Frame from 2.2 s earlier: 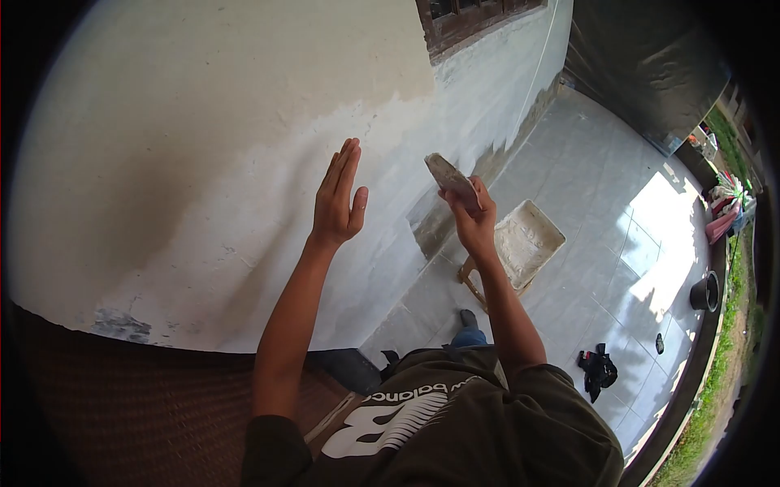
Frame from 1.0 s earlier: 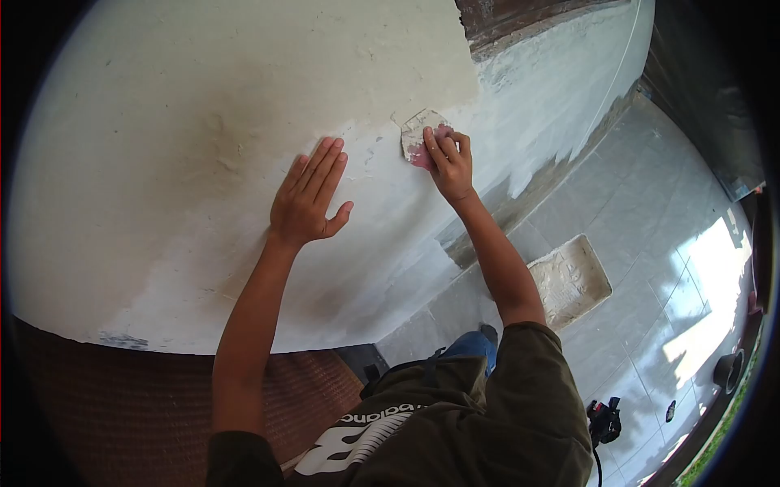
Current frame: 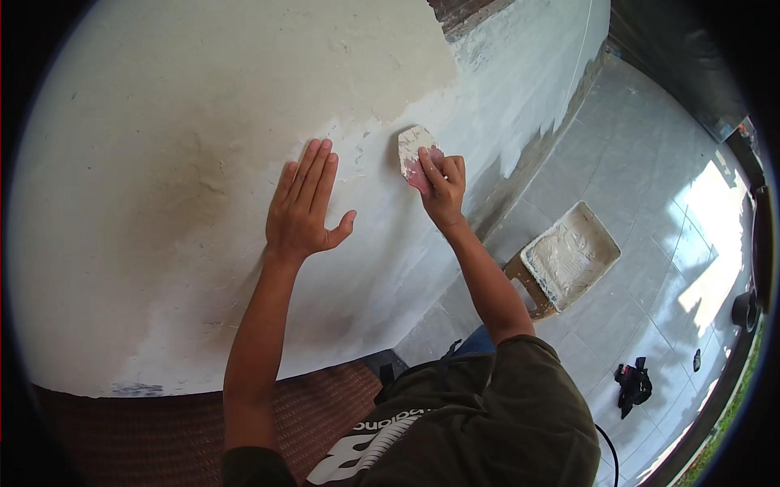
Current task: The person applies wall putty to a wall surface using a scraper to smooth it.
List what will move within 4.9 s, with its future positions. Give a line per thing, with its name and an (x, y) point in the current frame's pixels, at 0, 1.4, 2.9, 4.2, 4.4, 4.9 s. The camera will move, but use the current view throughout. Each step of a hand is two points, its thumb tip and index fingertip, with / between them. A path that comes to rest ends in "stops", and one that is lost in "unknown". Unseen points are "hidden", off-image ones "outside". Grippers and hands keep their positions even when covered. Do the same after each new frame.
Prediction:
pink putty scraper: (419, 157) (425, 130) (382, 158) (361, 170) (406, 131) (383, 179)
right hand: (413, 173)/(416, 148) (417, 154)/(427, 121) (386, 188)/(385, 153) (370, 200)/(363, 166) (402, 155)/(403, 118) (380, 204)/(374, 196)

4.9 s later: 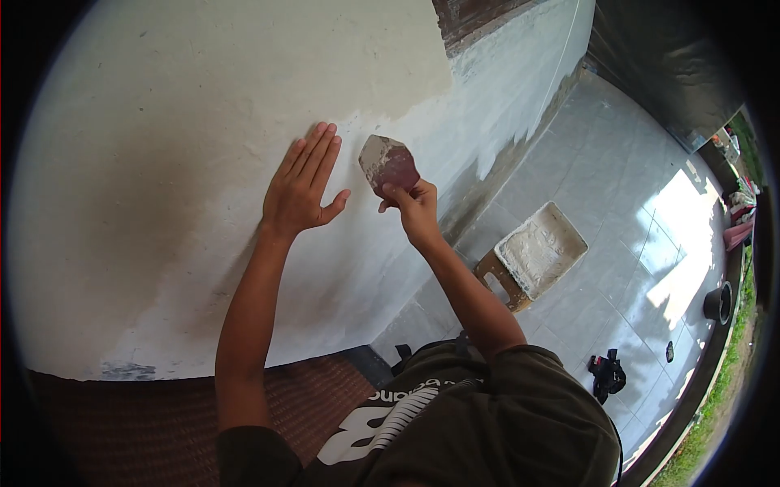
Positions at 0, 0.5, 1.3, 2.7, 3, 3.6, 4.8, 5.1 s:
pink putty scraper: (389, 166) (403, 126) (373, 148) (407, 134) (379, 135) (381, 141) (391, 136) (412, 137)
right hand: (385, 186)/(380, 180) (405, 146)/(406, 120) (369, 179)/(376, 146) (402, 155)/(405, 127) (376, 164)/(381, 133) (380, 169)/(382, 137) (389, 164)/(392, 134) (405, 162)/(408, 132)

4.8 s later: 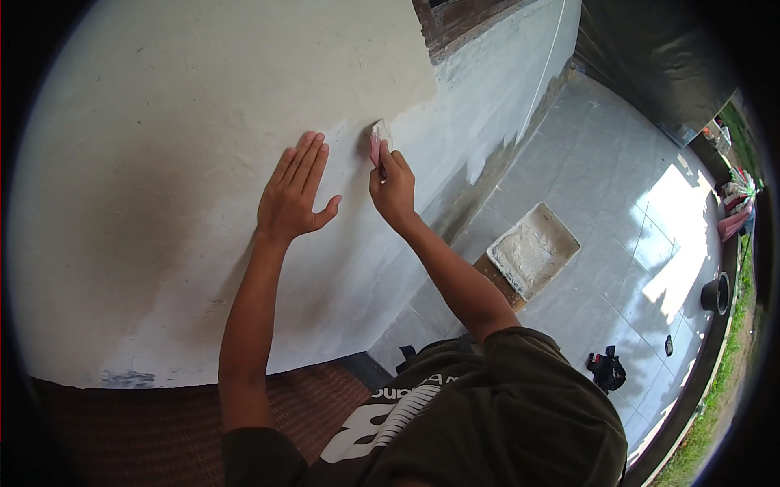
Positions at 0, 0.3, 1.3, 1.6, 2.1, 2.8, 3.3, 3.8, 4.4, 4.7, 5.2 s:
pink putty scraper: (379, 144) (399, 144) (357, 209) (403, 227) (485, 265) (555, 254) (543, 272) (510, 251) (502, 244) (494, 253) (505, 255)
right hand: (378, 171)/(380, 141) (393, 169)/(395, 139) (358, 225)/(352, 210) (413, 239)/(404, 233) (492, 276)/(488, 268) (558, 261)/(555, 257) (545, 276)/(545, 273) (515, 256)/(517, 251) (510, 246)/(507, 240) (503, 255)/(499, 250) (507, 259)/(503, 255)

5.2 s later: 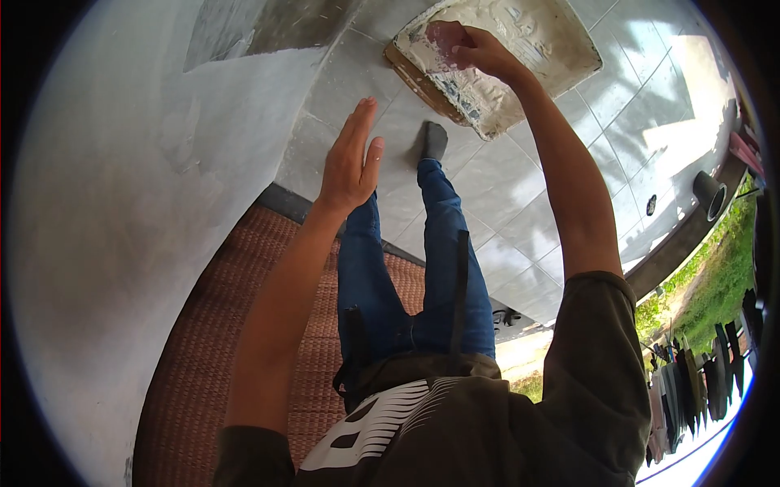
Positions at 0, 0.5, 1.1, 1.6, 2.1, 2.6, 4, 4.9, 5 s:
pink putty scraper: (446, 43) (470, 42) (445, 55) (465, 49) (272, 234) hidden hidden hidden hidden
right hand: (450, 52)/(443, 42) (482, 46)/(486, 36) (459, 62)/(458, 50) (485, 61)/(469, 45) (398, 356)/(267, 96) unknown

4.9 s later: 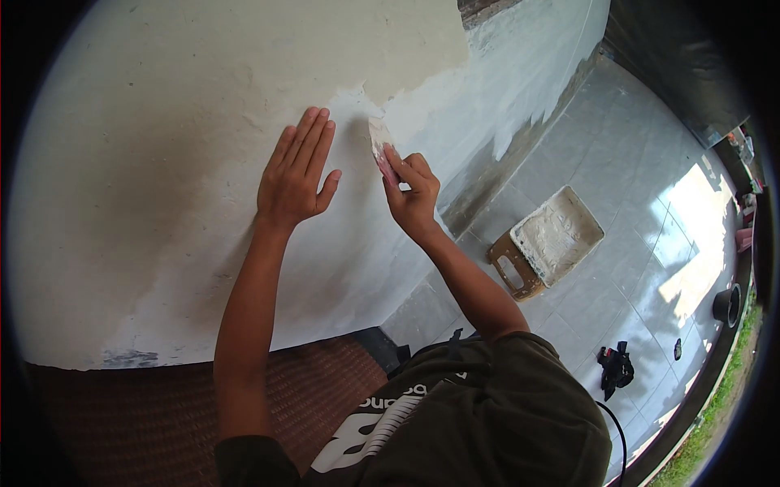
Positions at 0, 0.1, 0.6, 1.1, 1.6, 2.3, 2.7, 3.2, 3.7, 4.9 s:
pink putty scraper: (383, 149) (394, 117) (359, 157) (398, 107) (388, 144) (399, 123) (374, 166) (420, 121) (361, 126) (368, 130)
left hand: (333, 166)/(328, 121) (333, 165)/(328, 120) (321, 170)/(309, 121) (334, 167)/(326, 120) stops
right hand: (383, 174)/(383, 148) (387, 143)/(390, 116) (365, 185)/(357, 156) (405, 128)/(398, 105) (383, 170)/(390, 139) (390, 144)/(398, 116) (376, 189)/(371, 171) (410, 143)/(416, 122) (343, 157)/(361, 125) (354, 158)/(372, 129)

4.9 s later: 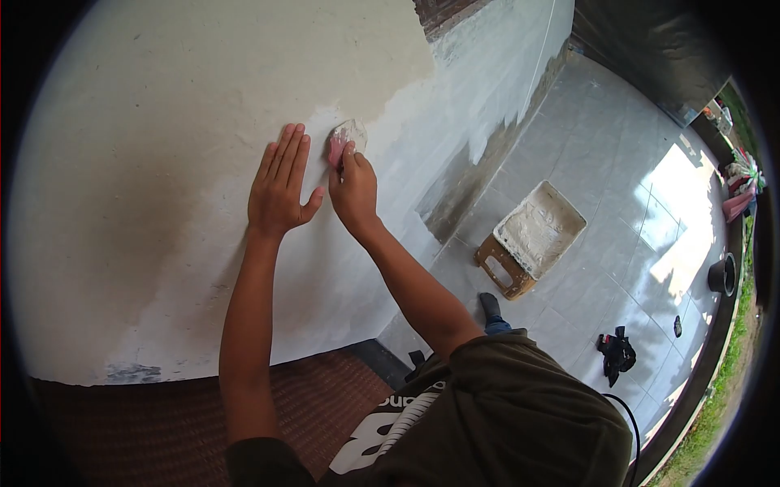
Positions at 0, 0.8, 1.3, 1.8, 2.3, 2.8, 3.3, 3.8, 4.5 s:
pink putty scraper: (346, 144) (362, 153) (336, 179) (326, 154) (331, 127) (336, 116) (347, 106) (389, 104) (366, 95)
right hand: (335, 171)/(349, 142) (360, 181)/(362, 153) (338, 206)/(336, 173) (320, 183)/(327, 152) (319, 156)/(326, 126) (326, 144)/(335, 114) (346, 138)/(354, 106) (384, 120)/(390, 94) (359, 118)/(366, 92)

